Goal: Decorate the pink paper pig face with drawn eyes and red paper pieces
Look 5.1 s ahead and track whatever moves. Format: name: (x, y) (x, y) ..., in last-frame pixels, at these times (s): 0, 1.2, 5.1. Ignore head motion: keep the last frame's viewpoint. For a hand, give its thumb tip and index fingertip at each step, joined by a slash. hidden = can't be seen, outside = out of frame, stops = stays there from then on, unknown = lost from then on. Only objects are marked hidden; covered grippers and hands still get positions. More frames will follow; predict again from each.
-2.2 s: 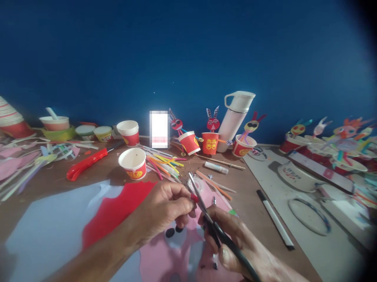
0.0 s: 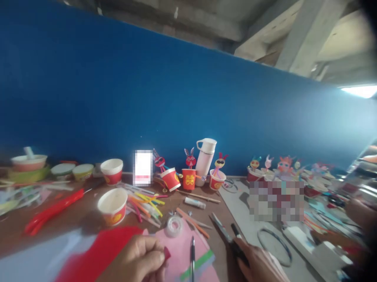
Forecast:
black-handled scissors: (231, 241) (233, 249) (233, 249)
small red paper piece: (166, 253) outside hidden
small red paper triangle: hidden outside (163, 265)
left hand: (168, 250)/(163, 268) (182, 277)/outside unknown
right hand: (248, 257)/(234, 246) (177, 280)/(174, 281) (174, 263)/(169, 267)

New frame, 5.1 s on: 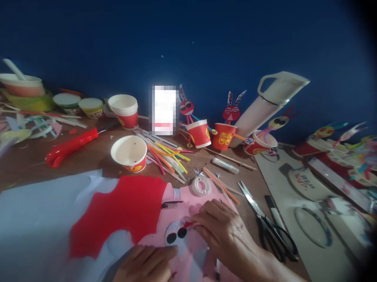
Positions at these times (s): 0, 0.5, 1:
small red paper triangle: (188, 225) (194, 216) (201, 206)
right hand: (199, 224)/(194, 225) (204, 214)/(200, 220) (198, 249)/(193, 258)

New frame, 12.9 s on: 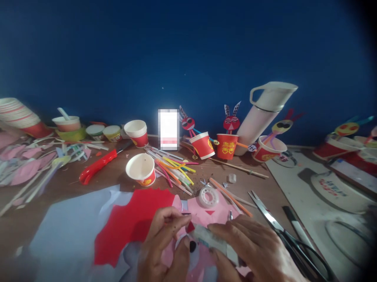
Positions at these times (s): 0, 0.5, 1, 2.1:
white glue stick: (214, 244) (219, 242) (209, 235) (212, 231)
small red paper piece: (190, 227) (180, 215) hidden hidden
left hand: (185, 234)/(192, 219) (178, 215)/(182, 220) (186, 224)/(193, 215) (188, 222)/(191, 216)
right hand: (221, 245)/(211, 235) (227, 244)/(217, 232) (218, 239)/(206, 225) (222, 241)/(211, 225)

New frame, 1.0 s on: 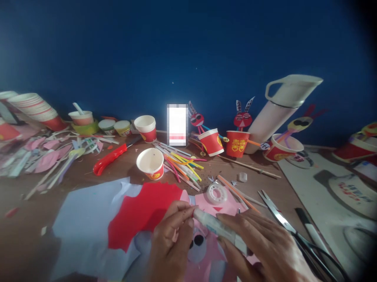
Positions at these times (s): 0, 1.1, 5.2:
white glue stick: (219, 230) (228, 229) (204, 216)
left hand: (196, 218)/(202, 210) (197, 216)/(200, 210) (189, 231)/(189, 236)
right hand: (228, 234)/(217, 220) (233, 236)/(222, 220) (212, 231)/(205, 244)

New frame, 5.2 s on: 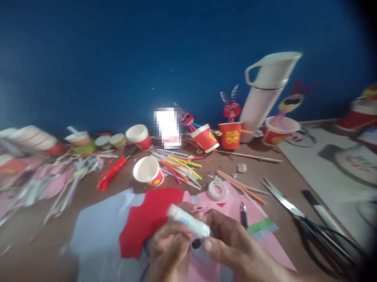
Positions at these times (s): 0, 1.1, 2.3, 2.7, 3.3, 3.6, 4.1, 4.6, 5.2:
white glue stick: (188, 222) (204, 232) (215, 259) (226, 189) (238, 169) stops
translucent glue stick cap: (242, 168) hidden (225, 242) (243, 183) (250, 172) stops
small red paper piece: hidden (227, 266) outside (205, 245) (201, 232) (207, 251) (210, 244) (209, 262) (206, 263)
left hand: (181, 237)/(184, 242) (228, 258)/(225, 267) outside (197, 229)/(199, 237) (202, 230)/(207, 229) (208, 248)/(213, 250) (189, 239)/(194, 245) (206, 259)/(204, 269) outside
right hand: (203, 234)/(203, 245) (238, 168)/(244, 167) (228, 250)/(217, 242) (249, 188)/(240, 184) (217, 226)/(205, 230) (217, 242)/(204, 244) (220, 237)/(220, 248) (218, 253)/(220, 265) (209, 257)/(211, 265)

